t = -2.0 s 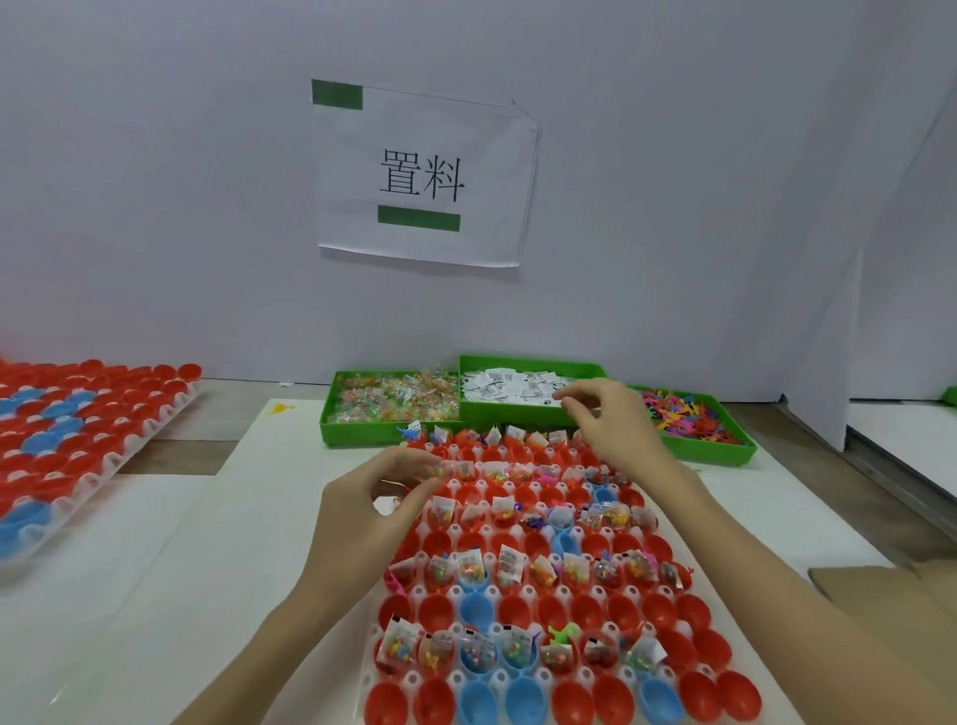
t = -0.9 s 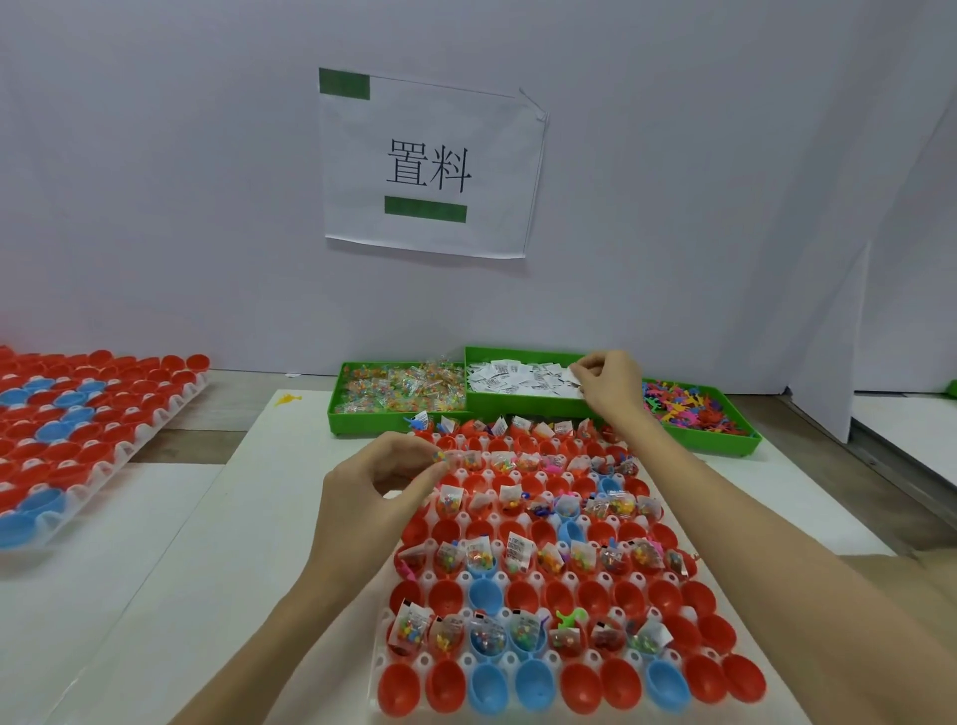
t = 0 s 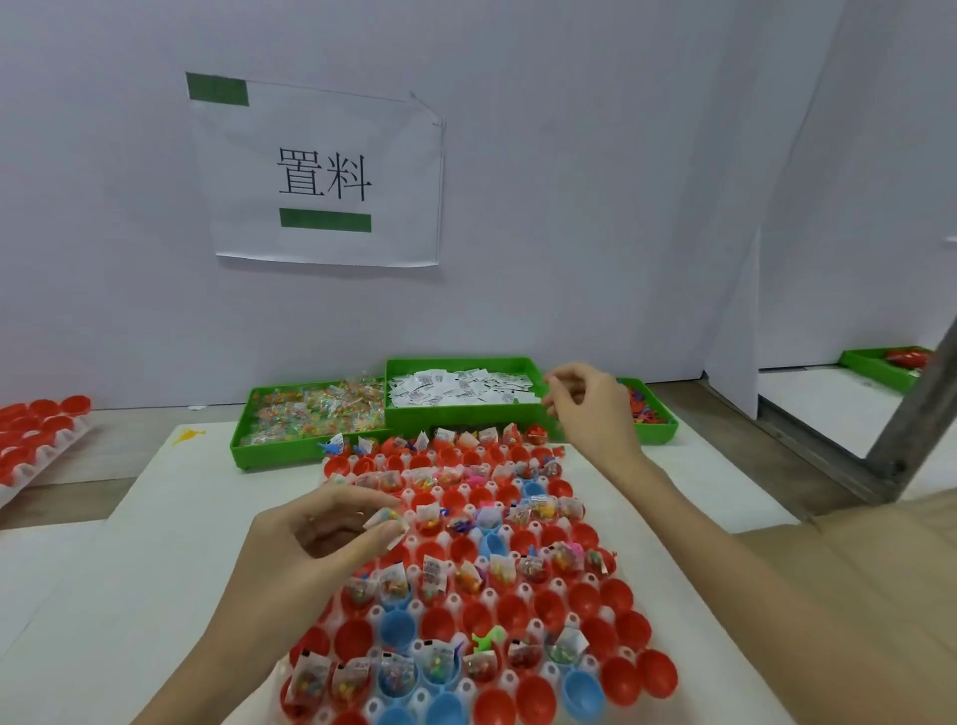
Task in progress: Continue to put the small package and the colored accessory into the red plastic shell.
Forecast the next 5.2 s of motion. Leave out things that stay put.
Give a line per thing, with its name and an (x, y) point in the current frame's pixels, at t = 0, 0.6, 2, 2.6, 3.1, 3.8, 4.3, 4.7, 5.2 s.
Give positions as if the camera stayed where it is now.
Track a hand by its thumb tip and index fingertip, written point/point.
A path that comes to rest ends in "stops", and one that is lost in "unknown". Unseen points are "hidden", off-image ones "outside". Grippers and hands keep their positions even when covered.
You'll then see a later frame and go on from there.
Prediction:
small clear packet of beads: (389, 525) (387, 527) (440, 551) (540, 564) (598, 617) (596, 629) stops
white paper slip: (380, 517) (379, 521) (430, 548) (537, 559) (601, 611) hidden hidden hidden hidden
pink plastic toy accessory: hidden hidden (486, 510) (543, 547) hidden hidden hidden hidden (607, 617)
left hand: (396, 534)/(396, 502) (396, 534)/(396, 508) (437, 566)/(441, 529) (559, 576)/(540, 549) (603, 607)/(602, 589) (598, 619)/(613, 622) (572, 619)/(562, 597) (574, 607)/(585, 600) (374, 436)/(375, 444)
right hand: (552, 381)/(544, 380) (561, 408)/(560, 401) (494, 506)/(493, 494) (551, 560)/(540, 545) (610, 618)/(605, 598) (616, 629)/(604, 627) (602, 615)/(596, 605) (597, 632)/(595, 615) (488, 474)/(487, 501)

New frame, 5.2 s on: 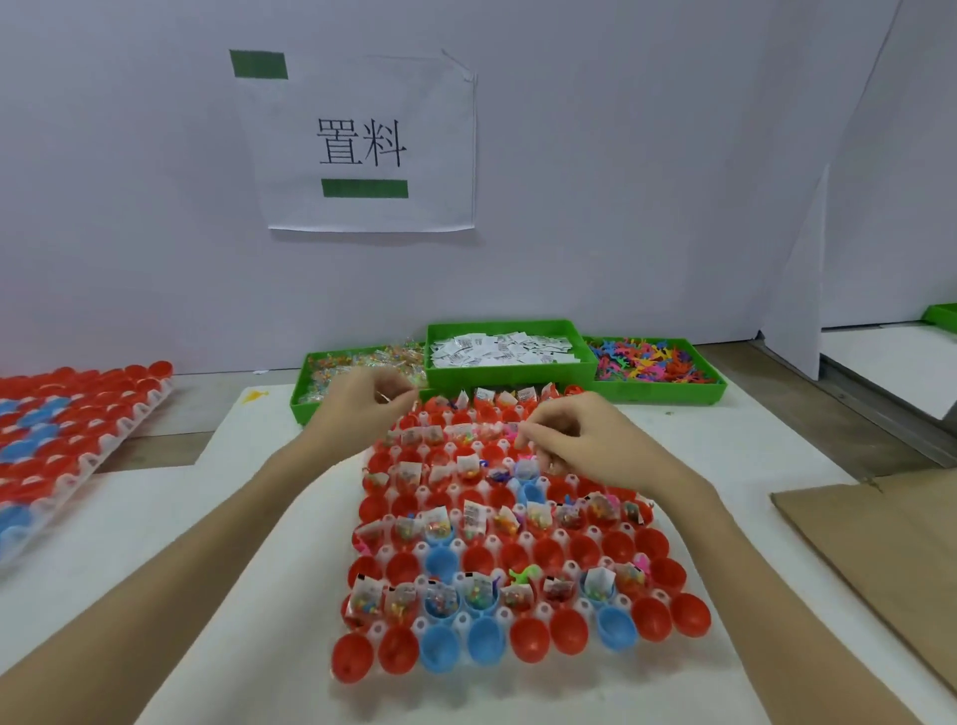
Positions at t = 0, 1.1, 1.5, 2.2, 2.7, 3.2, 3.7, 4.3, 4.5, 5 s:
small clear packet of beads: hidden (335, 380) (355, 403) (356, 459) (362, 461) (372, 445) (380, 446) (381, 439) (417, 454) (429, 478)
white paper slip: hidden hidden hidden hidden hidden (518, 338) (527, 332) (494, 348) (445, 440) (433, 474)
left hand: (416, 392)/(417, 400) (330, 381)/(324, 376) (353, 395)/(355, 395) (336, 451)/(373, 452) (343, 445)/(380, 445) (373, 444)/(384, 428) (373, 449)/(389, 432) (386, 445)/(379, 413) (405, 458)/(404, 441) (434, 493)/(430, 459)
right hand: (523, 427)/(523, 451) (553, 412)/(547, 436) (566, 408)/(556, 430) (477, 356)/(497, 352) (504, 341)/(514, 360) (519, 328)/(519, 337) (530, 337)/(533, 324) (488, 351)/(494, 349) (447, 439)/(446, 436) (446, 477)/(427, 472)

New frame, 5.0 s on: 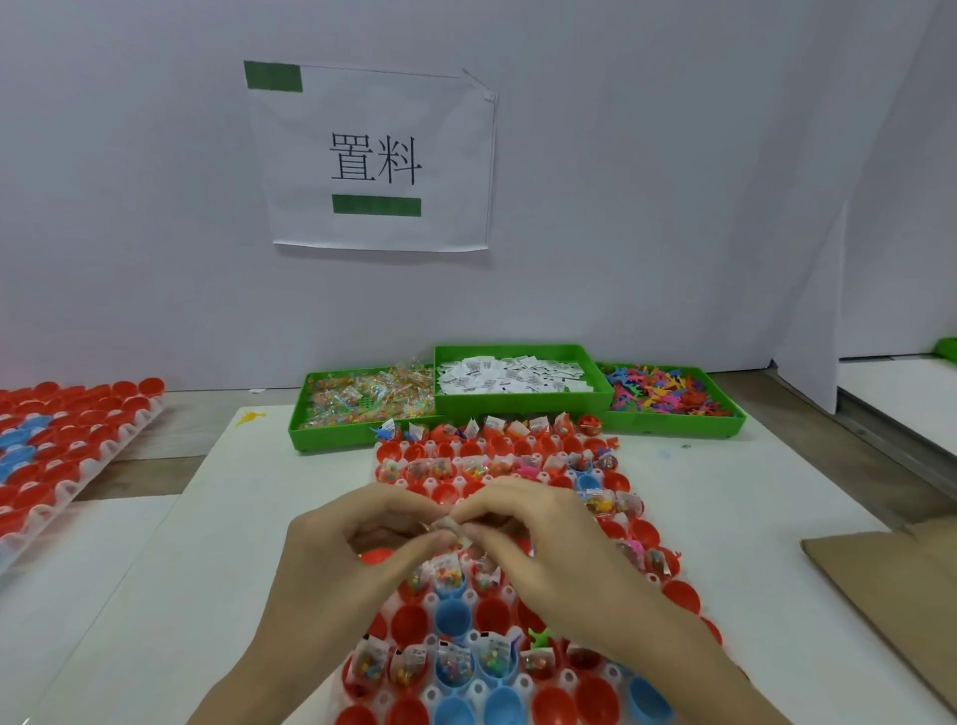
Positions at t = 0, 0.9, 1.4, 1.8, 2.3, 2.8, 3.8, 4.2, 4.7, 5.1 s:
white tray of red and blue shells filled with packets: (501, 565) (501, 565) (501, 565) (501, 565) (501, 565) (501, 565) (501, 565) (501, 565) (508, 561) (620, 588)
small clear packet of beads: (446, 526) (445, 521) (456, 531) (546, 573) (685, 575) hidden hidden (693, 631) stops
white paper slip: (450, 522) (441, 515) (453, 529) (549, 571) hidden hidden hidden hidden hidden hidden
pink plastic toy accessory: hidden (630, 383) (623, 403) (571, 546) (691, 558) hidden hidden hidden hidden hidden
left hand: (452, 545)/(448, 507) (439, 536)/(445, 506) (449, 546)/(455, 517) (549, 588)/(552, 559) (687, 572)/(677, 554) (690, 602)/(697, 599) (713, 617)/(717, 609) (534, 534)/(543, 530) (365, 555)/(360, 556) (476, 640)/(459, 611)
right hand: (463, 524)/(442, 519) (624, 391)/(629, 398) (625, 401)/(629, 405) (577, 540)/(565, 517) (699, 574)/(693, 563) (715, 646)/(714, 634) (727, 653)/(713, 619) (780, 609)/(761, 598) (667, 544)/(654, 551) (800, 567)/(788, 567)

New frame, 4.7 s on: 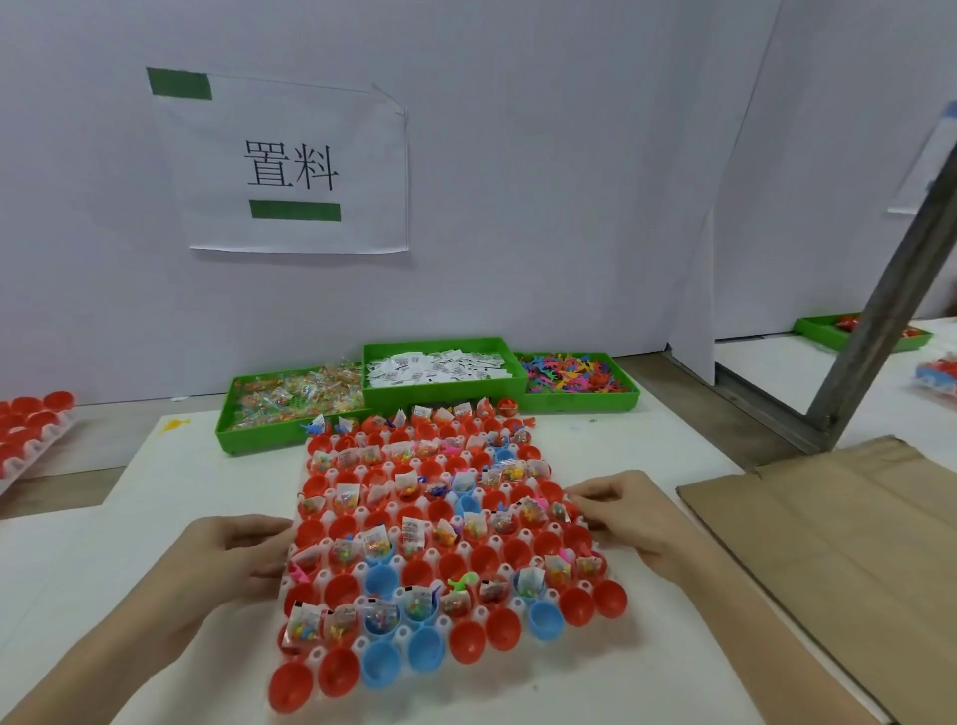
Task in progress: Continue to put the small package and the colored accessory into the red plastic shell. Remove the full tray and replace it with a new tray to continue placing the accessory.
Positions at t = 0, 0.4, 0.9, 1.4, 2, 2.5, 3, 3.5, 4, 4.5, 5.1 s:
white tray of red and blue shells filled with packets: (434, 531) (529, 538) (799, 561) (870, 565) (686, 475) stops
white tray of empty red and blue shells: (27, 431) (27, 431) (27, 431) (27, 431) (27, 431) (27, 431) outside outside outside (342, 522) (424, 523)
left hand: (297, 537)/(294, 540) (396, 587)/(385, 571) (706, 585)/(671, 579) (781, 601)/(751, 592) (589, 558)/(591, 575) (274, 504)/(282, 509) outside outside outside (188, 508)/(210, 561) (263, 493)/(271, 509)
right hand: (567, 500)/(558, 507) (666, 504)/(657, 505) (901, 528)/(882, 521) (943, 509)/(917, 500) (730, 413)/(706, 422) (351, 455)/(325, 448) outside (12, 469)/(27, 476) (160, 481)/(165, 485) (478, 483)/(470, 483) (546, 457)/(535, 479)

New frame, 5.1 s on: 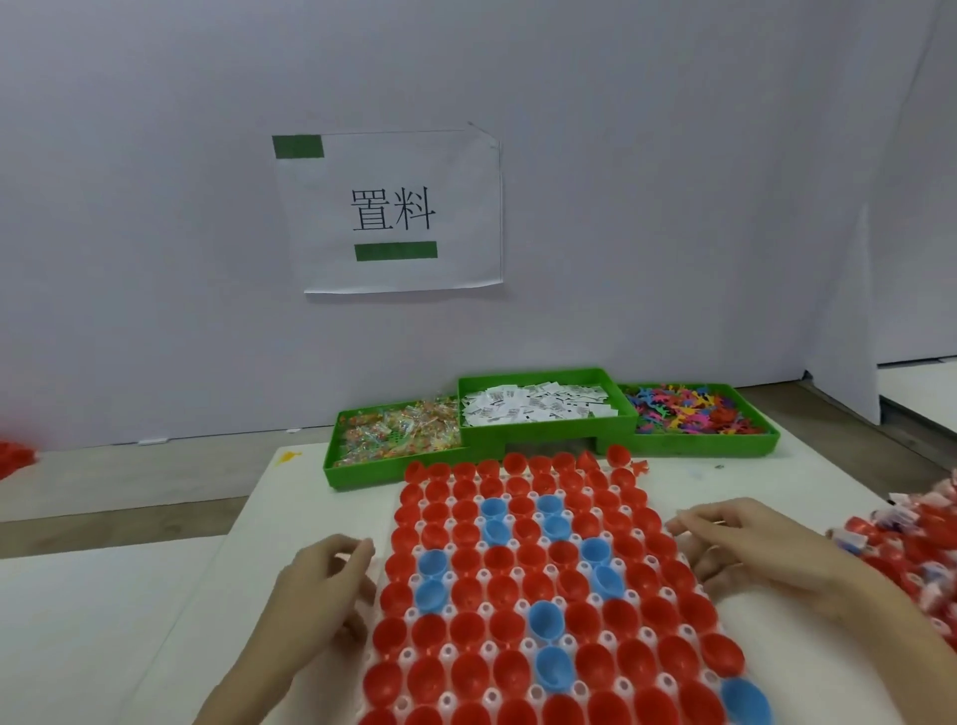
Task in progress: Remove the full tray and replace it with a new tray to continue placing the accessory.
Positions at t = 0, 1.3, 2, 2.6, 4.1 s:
small clear packet of beads: hidden hidden (409, 437) (387, 416) (421, 495)
left hand: (367, 537)/(374, 554) (356, 508)/(369, 516) (405, 446)/(404, 429) (388, 411)/(383, 414) (420, 497)/(419, 490)
right hand: (671, 515)/(657, 540) (635, 451)/(625, 460) (642, 452)/(628, 461) (636, 451)/(621, 459) (553, 397)/(563, 413)

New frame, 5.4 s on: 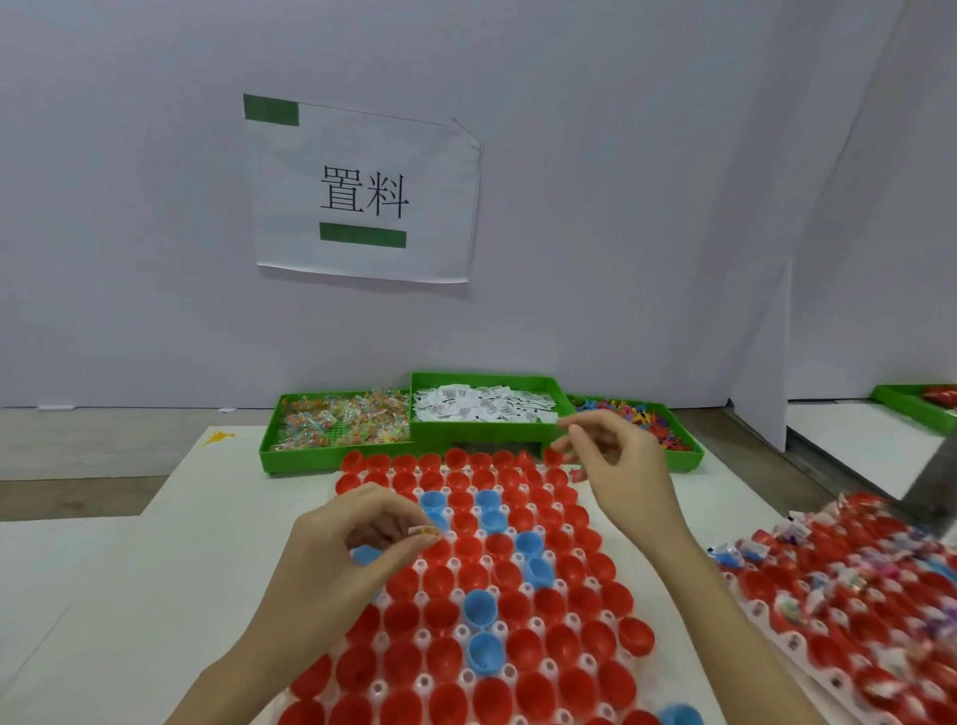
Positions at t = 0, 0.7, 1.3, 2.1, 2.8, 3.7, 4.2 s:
small clear packet of beads: (426, 532) (404, 518) (413, 525) (435, 535) (370, 446) (348, 459) hidden
white paper slip: (422, 529) (400, 516) (410, 522) (433, 530) (370, 441) (346, 456) hidden
pink plastic toy accessory: hidden hidden (538, 426) (441, 520) (376, 428) (353, 445) hidden
left hand: (435, 542)/(430, 526) (411, 530)/(407, 513) (425, 534)/(420, 519) (436, 540)/(435, 505) (310, 476)/(351, 479) (329, 474)/(359, 477) (338, 481)/(363, 481)
right hand: (574, 431)/(558, 426) (592, 435)/(590, 435) (539, 428)/(538, 429) (439, 553)/(435, 529) (368, 448)/(375, 432) (348, 462)/(355, 454) (344, 459)/(348, 459)

